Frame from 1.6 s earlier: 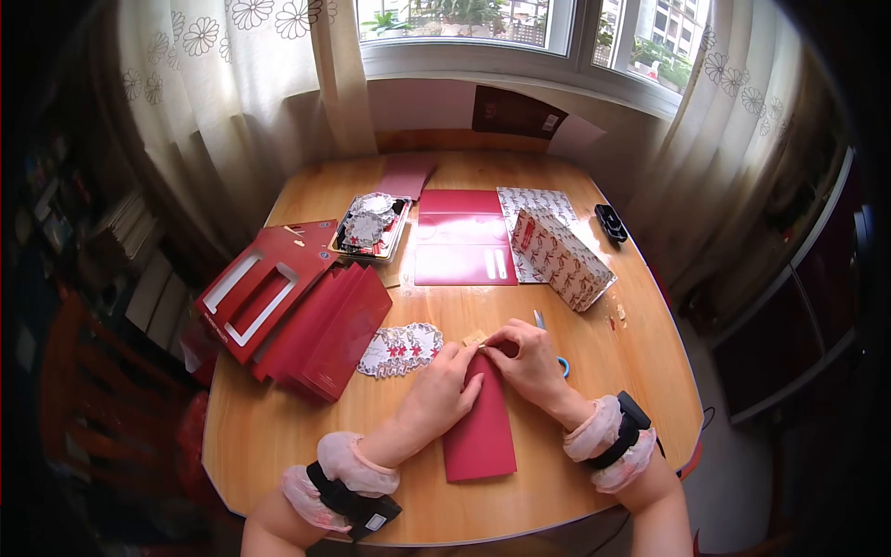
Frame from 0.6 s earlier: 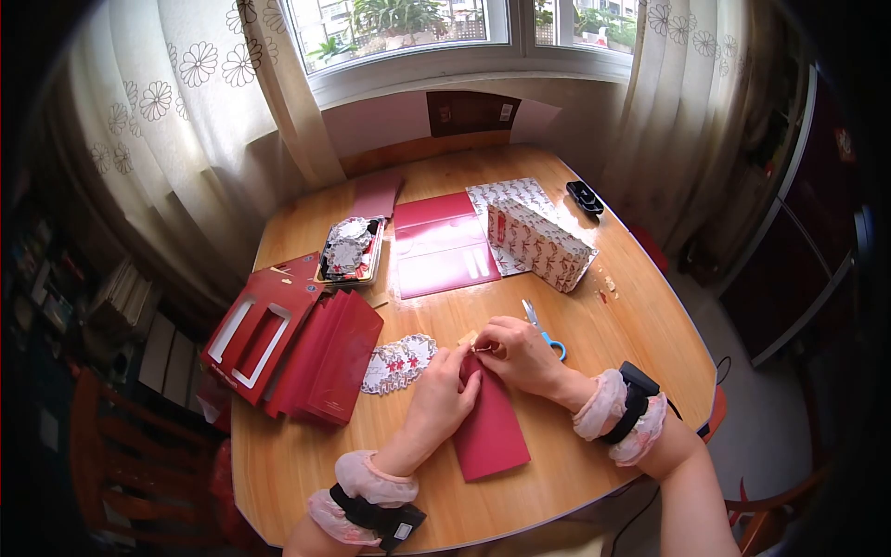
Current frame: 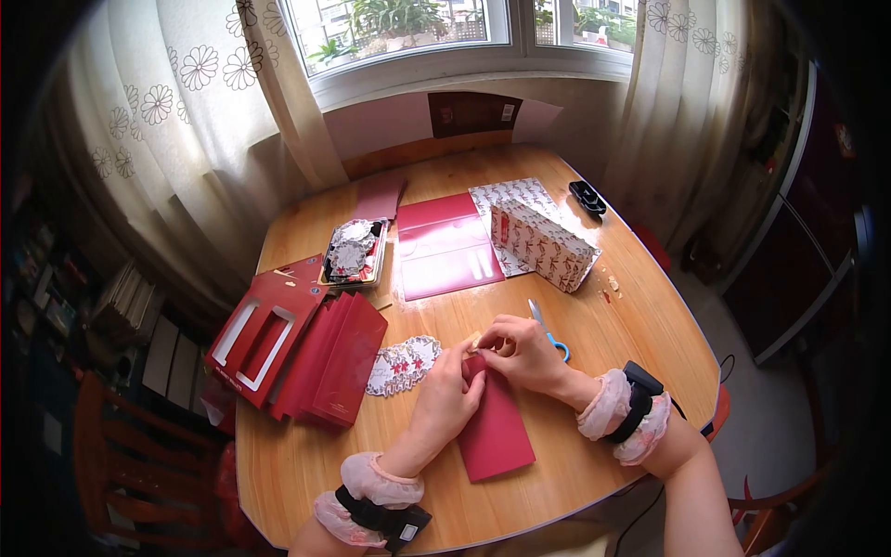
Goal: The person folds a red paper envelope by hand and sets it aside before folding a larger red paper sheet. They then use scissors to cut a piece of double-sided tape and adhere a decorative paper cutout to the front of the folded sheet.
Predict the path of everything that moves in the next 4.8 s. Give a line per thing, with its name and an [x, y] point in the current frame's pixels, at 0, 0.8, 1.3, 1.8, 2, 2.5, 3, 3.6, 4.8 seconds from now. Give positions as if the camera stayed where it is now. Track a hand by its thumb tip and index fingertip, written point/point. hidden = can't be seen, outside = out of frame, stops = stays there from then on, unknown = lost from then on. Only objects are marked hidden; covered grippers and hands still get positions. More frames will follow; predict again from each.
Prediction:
small strip of double-sided tape: [473, 348] [468, 360] [471, 360] [475, 360] [476, 359] [472, 360] [461, 361] hidden hidden
left hand: [480, 373]/[471, 346] [467, 363]/[461, 359] [470, 365]/[463, 361] [473, 365]/[466, 361] [472, 365]/[468, 363] [468, 363]/[468, 364] [455, 360]/[462, 368] [444, 358]/[448, 361] [448, 357]/[450, 362]
right hand: [484, 352]/[485, 347] [479, 363]/[476, 355] [480, 360]/[481, 355] [485, 364]/[485, 356] [485, 363]/[486, 355] [482, 366]/[484, 356] [490, 373]/[490, 364] [485, 385]/[487, 379] [483, 391]/[486, 389]

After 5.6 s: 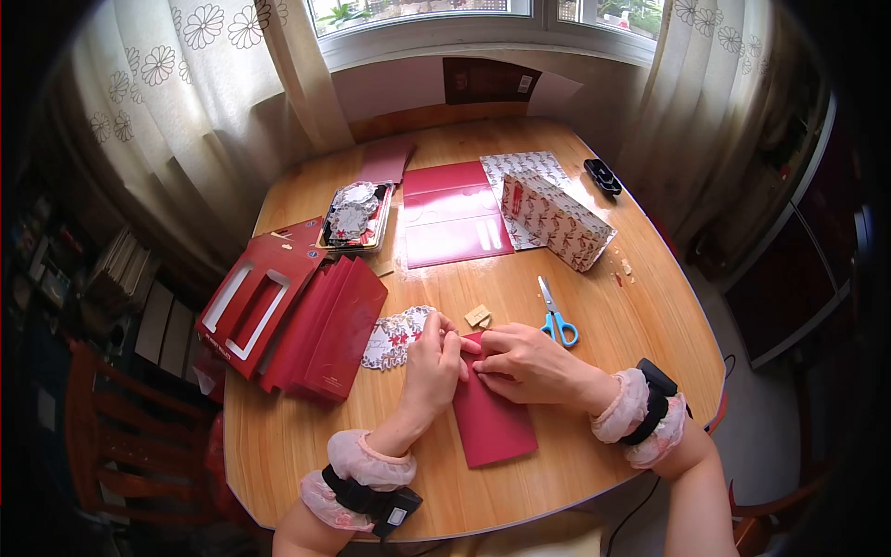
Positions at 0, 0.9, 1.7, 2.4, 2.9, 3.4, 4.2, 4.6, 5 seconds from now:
round floral paper cutout: [414, 324] [414, 324] [414, 324] [414, 324] [414, 324] [414, 324] [418, 318] [417, 317] [424, 310]
left hand: [451, 332]/[455, 337] [452, 332]/[455, 339] [452, 332]/[455, 338] [452, 332]/[456, 337] [453, 333]/[457, 337] [446, 332]/[451, 336] [432, 333]/[439, 336] stops
right hand: [489, 378]/[485, 371] [488, 365]/[480, 357] [497, 351]/[490, 342] [639, 263]/[633, 260] [557, 285]/[559, 284] [491, 308]/[490, 296] [436, 334]/[426, 302] [433, 332]/[420, 299] [432, 324]/[428, 287]

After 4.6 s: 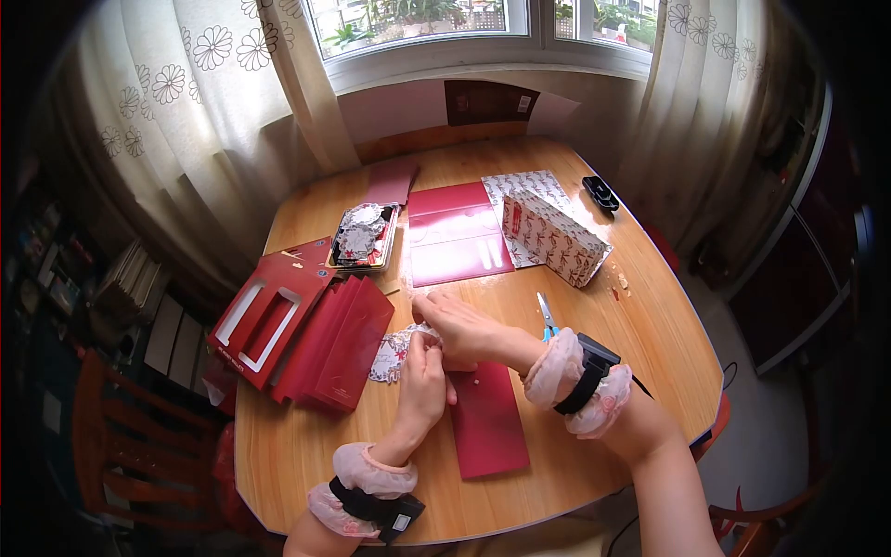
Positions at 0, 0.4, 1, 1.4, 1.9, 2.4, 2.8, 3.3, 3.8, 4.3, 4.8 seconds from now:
round floral paper cutout: [422, 333] [428, 326] [478, 354] [471, 373] [471, 377] [473, 376] [486, 375] [481, 388] stops
right hand: [437, 347]/[425, 316] [436, 340]/[431, 305] [503, 341]/[483, 318] [491, 365]/[476, 345] [473, 406]/[473, 352] [479, 403]/[476, 350] [502, 406]/[486, 346] [496, 417]/[478, 361] [492, 417]/[477, 363] stops

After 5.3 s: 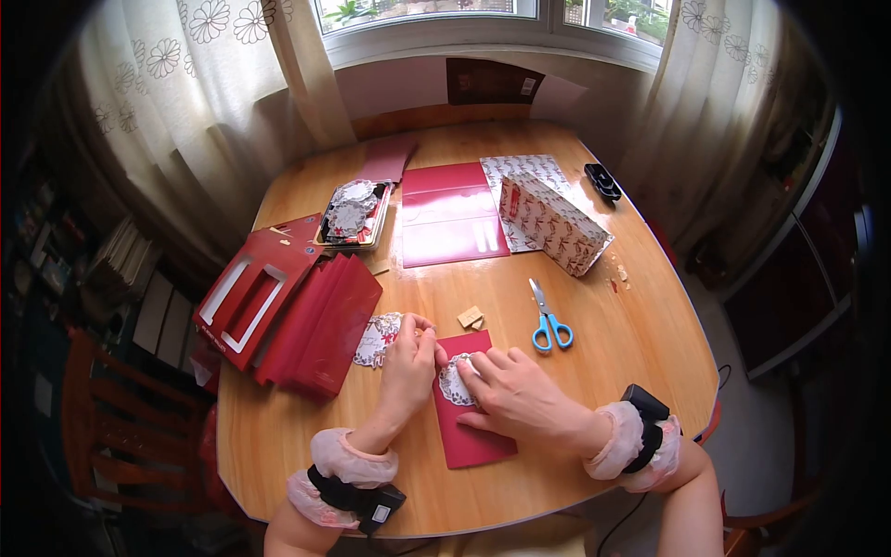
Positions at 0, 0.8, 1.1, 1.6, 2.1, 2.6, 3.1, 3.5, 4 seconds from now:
red folded card: [469, 409] [469, 409] [471, 406] [483, 344] [461, 308] [436, 300] [458, 253] [480, 225] [475, 224]
round floral paper cutout: [459, 380] [462, 379] [465, 376] [487, 309] [453, 279] [427, 271] [448, 228] [474, 208] [464, 204]
left hand: [429, 328]/[430, 332] [428, 328]/[430, 331] [426, 327]/[427, 330] [419, 323]/[428, 320] [442, 329]/[448, 330] [426, 322]/[431, 322] [405, 312]/[411, 309] [426, 317]/[432, 314] [440, 322]/[440, 320]
right hand: [465, 417]/[467, 365] [464, 390]/[474, 363] [489, 382]/[503, 356] [509, 323]/[528, 306] [512, 311]/[530, 306] [488, 344]/[495, 335] [515, 268]/[523, 264] [519, 247]/[524, 241] [500, 281]/[502, 274]

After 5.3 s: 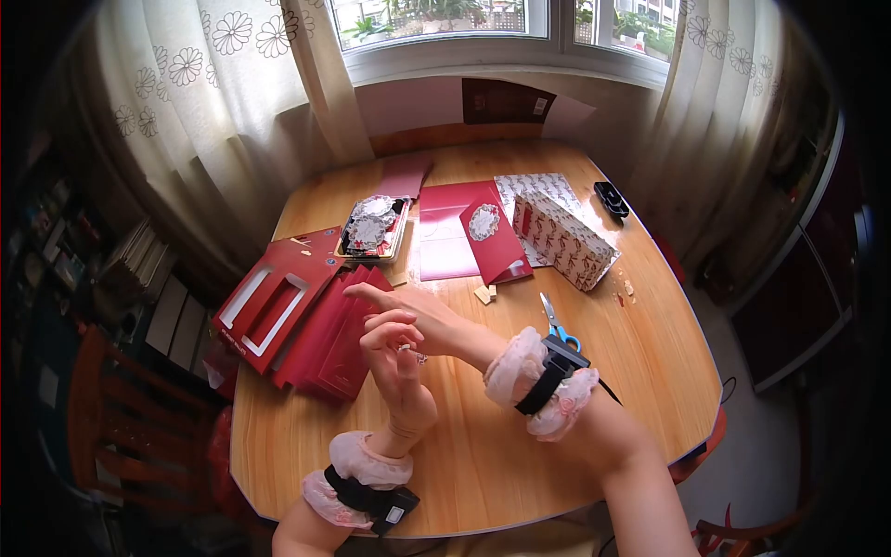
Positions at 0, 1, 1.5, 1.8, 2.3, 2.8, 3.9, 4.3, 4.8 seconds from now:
red folded card: [356, 348] [356, 348] [353, 348] [350, 353] [349, 357] [355, 341] [476, 353] [503, 375] [488, 392]
stack of red folded cards: [327, 331] [327, 331] [327, 331] [327, 331] [309, 348] [318, 343] [343, 333] stops
left hand: [404, 351]/[405, 328] [414, 357]/[430, 342] [404, 343]/[442, 357] [404, 338]/[443, 355] [409, 336]/[448, 355] [417, 344]/[453, 368] [364, 326]/[405, 329] [420, 328]/[460, 352] [426, 327]/[464, 355]
right hand: [518, 389]/[505, 366] [345, 279]/[349, 274] [347, 306]/[348, 305] [350, 307]/[347, 308] [368, 314]/[342, 312] [354, 299]/[345, 301] [518, 326]/[516, 331] [518, 384]/[492, 379] [496, 434]/[479, 413]

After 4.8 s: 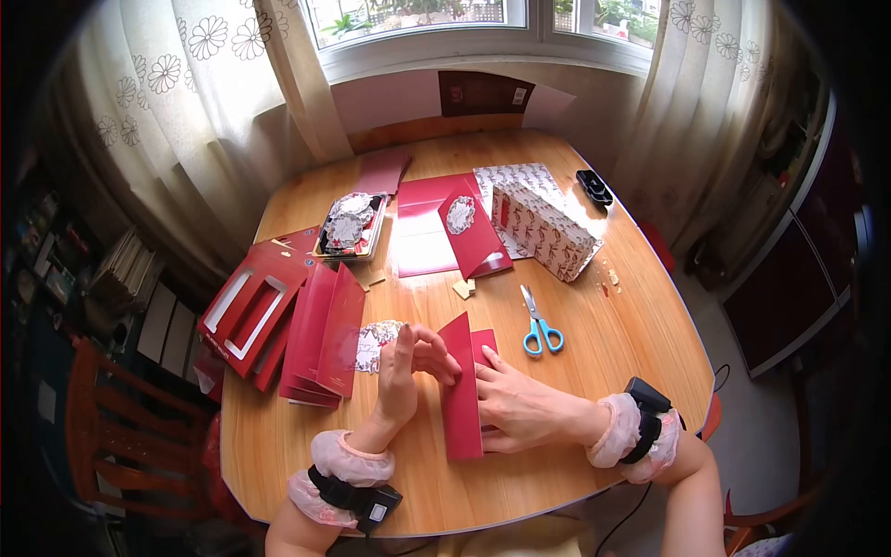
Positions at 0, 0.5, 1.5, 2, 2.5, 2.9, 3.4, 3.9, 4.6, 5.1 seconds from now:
red folded card: [464, 390] [468, 397] [477, 404] stops
blue-handled scissors: [537, 323] [537, 323] [535, 321] [531, 329] [511, 321] [486, 341] [472, 356] [474, 355] [474, 356] hidden
small strip of double-sided tape: hidden hidden [465, 347] [460, 341] [455, 338] [445, 333] [432, 326] [434, 326] stops
left hand: [398, 325]/[441, 352] [403, 325]/[444, 354] [460, 348]/[463, 351] [456, 345]/[457, 349] [449, 339]/[453, 351] [441, 333]/[444, 340] [424, 325]/[432, 331] [429, 329]/[434, 330] [436, 333]/[443, 334] [436, 333]/[444, 334]
right hand: [477, 431]/[458, 411] [475, 414]/[461, 404] [538, 323]/[541, 319] [543, 344]/[559, 334] [524, 332]/[521, 322] [479, 376]/[494, 359] [474, 382]/[491, 377] stops

